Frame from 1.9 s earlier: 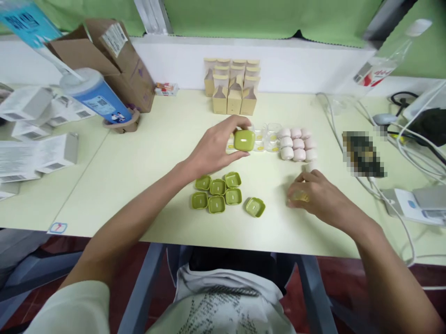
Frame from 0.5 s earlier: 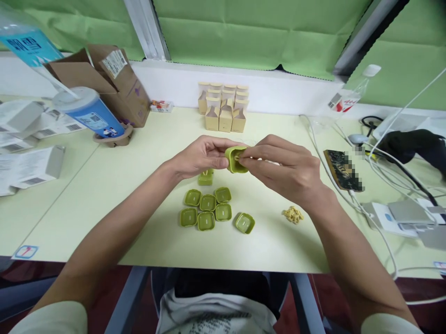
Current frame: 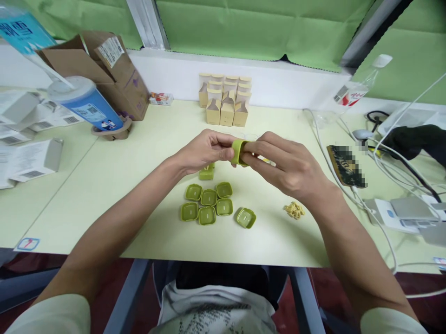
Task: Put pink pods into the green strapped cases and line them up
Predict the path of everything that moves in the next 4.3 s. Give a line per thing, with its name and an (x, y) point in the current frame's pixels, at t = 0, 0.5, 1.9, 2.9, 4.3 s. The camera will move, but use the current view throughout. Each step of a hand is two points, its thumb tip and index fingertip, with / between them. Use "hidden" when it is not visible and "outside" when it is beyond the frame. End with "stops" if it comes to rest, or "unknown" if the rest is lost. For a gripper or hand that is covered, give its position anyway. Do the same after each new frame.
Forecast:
green plastic case: (238, 152) (237, 150) (245, 156) (254, 134) (235, 157)
left hand: (242, 156)/(244, 156) (244, 150)/(244, 158) (245, 158)/(247, 160) (247, 146)/(242, 133) (211, 154)/(213, 143)
right hand: (249, 159)/(242, 167) (251, 154)/(237, 162) (246, 156)/(244, 162) (246, 148)/(245, 125) (232, 164)/(230, 149)

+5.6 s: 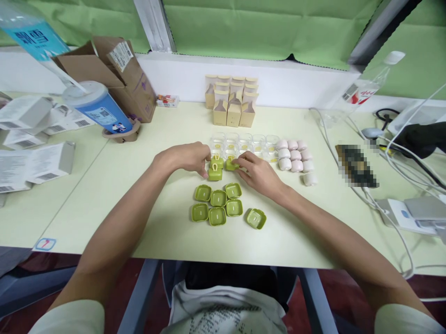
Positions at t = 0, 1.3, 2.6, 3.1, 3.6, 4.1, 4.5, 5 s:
green plastic case: (256, 219) (259, 220) (244, 153) (249, 156) (248, 158) (246, 156) (250, 156) (266, 152)
yellow strap loop: hidden (293, 203) (249, 153) hidden hidden hidden (241, 147) (253, 143)
left hand: (205, 178)/(204, 173) (251, 221)/(256, 214) (242, 160)/(256, 148) (250, 162)/(259, 150) (252, 165)/(258, 157) (254, 166)/(256, 154) (257, 167)/(259, 153) (274, 169)/(272, 146)
right hand: (238, 169)/(231, 165) (293, 206)/(293, 206) (257, 157)/(246, 167) (260, 160)/(243, 165) (259, 163)/(244, 169) (256, 161)/(246, 168) (261, 162)/(249, 166) (259, 155)/(253, 143)

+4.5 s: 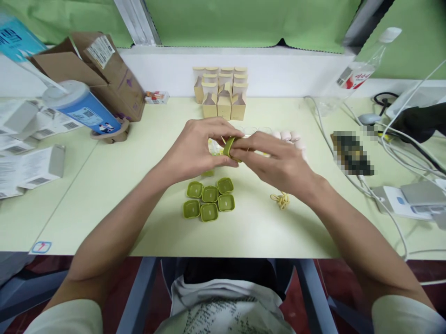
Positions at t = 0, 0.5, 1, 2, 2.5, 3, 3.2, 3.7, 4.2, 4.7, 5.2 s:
green plastic case: (231, 148) (245, 143) (232, 122) (227, 132) (222, 126) (229, 142) (231, 152) (220, 170) (216, 170) stops
yellow strap loop: (223, 140) (234, 135) (246, 129) (241, 135) (226, 122) (233, 132) (229, 144) (222, 163) (219, 164) stops
left hand: (242, 160)/(244, 145) (256, 161)/(254, 136) (240, 145)/(238, 106) (242, 143)/(241, 120) (241, 144)/(232, 119) (246, 149)/(237, 146) (227, 151)/(218, 156) (204, 178)/(202, 143) (203, 176)/(205, 149) (205, 166)/(205, 148) (215, 152)/(217, 145)
right hand: (244, 154)/(232, 159) (241, 147)/(237, 135) (252, 123)/(247, 130) (240, 157)/(243, 144) (247, 140)/(247, 133) (234, 151)/(228, 129) (230, 160)/(224, 148) (229, 172)/(223, 169) (228, 176)/(221, 177) (225, 167)/(224, 170) (227, 184)/(229, 180)

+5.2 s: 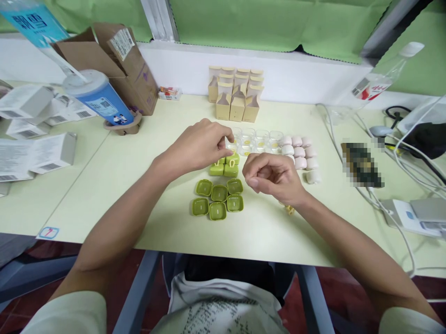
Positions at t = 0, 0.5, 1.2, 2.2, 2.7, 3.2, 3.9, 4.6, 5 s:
green plastic case: (235, 186) (235, 186) (235, 186) (259, 171) (249, 146) (250, 141) (249, 140) (252, 150) (252, 154)
yellow strap loop: hidden hidden hidden hidden hidden hidden (268, 146) (257, 153) hidden
left hand: (230, 151)/(232, 145) (250, 151)/(245, 153) (255, 159)/(247, 168) (262, 183)/(270, 151) (247, 157)/(263, 129) (245, 153)/(260, 130) (246, 153)/(260, 131) (256, 162)/(272, 131) (256, 166)/(271, 134)
right hand: (245, 185)/(248, 180) (249, 183)/(251, 182) (252, 162)/(263, 161) (265, 176)/(266, 182) unknown

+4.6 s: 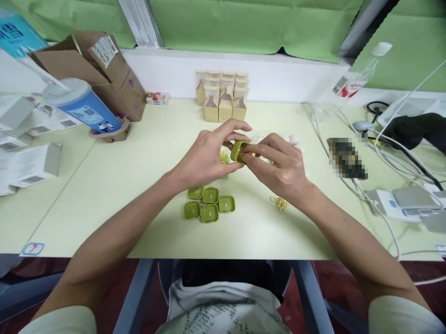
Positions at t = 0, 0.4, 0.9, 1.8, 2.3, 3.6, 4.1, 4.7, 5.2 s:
green plastic case: (239, 151) (239, 156) (238, 159) (235, 158) (250, 154) (243, 141) (247, 138) (239, 162) (235, 161)
yellow strap loop: (243, 154) hidden hidden hidden hidden (254, 144) (248, 128) (240, 155) (238, 155)
left hand: (243, 163)/(255, 132) (243, 167)/(254, 135) (245, 171)/(253, 139) (242, 175)/(250, 139) (250, 172)/(252, 132) (248, 156)/(247, 131) (251, 146)/(239, 123) (200, 178)/(192, 165) (201, 180)/(193, 170)
right hand: (250, 155)/(238, 159) (247, 160)/(238, 166) (246, 162)/(240, 170) (242, 166)/(237, 175) (260, 159)/(249, 163) (253, 143)/(262, 154) (246, 151)/(241, 124) (243, 165)/(236, 162) (245, 163)/(234, 156)

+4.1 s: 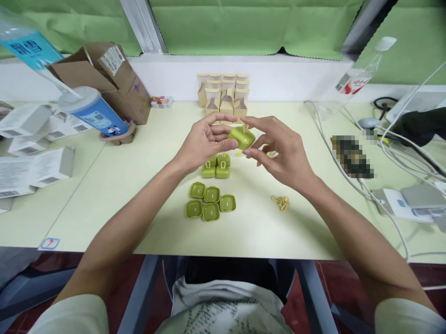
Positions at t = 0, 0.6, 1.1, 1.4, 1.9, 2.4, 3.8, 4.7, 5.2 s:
green plastic case: (242, 138) (238, 162) (234, 161) stops
green plastic case: (227, 203) (227, 203) (227, 203) (227, 203) (235, 167) (228, 142) (235, 139) (241, 151) (241, 153)
yellow strap loop: (244, 128) (240, 155) (238, 155) (236, 155) hidden hidden hidden hidden hidden
left hand: (247, 146)/(237, 124) (202, 178)/(194, 166) (202, 180)/(195, 171) (197, 171)/(190, 166) (246, 181)/(257, 157) (239, 157)/(230, 151) (247, 155)/(245, 128) (257, 166)/(252, 142) (257, 170)/(253, 148)
right hand: (243, 151)/(238, 124) (243, 165)/(236, 162) (246, 163)/(234, 156) (231, 182)/(235, 181) (232, 174)/(234, 169) (272, 196)/(268, 196) (255, 148)/(246, 153) (249, 152)/(237, 156) (247, 155)/(237, 164)

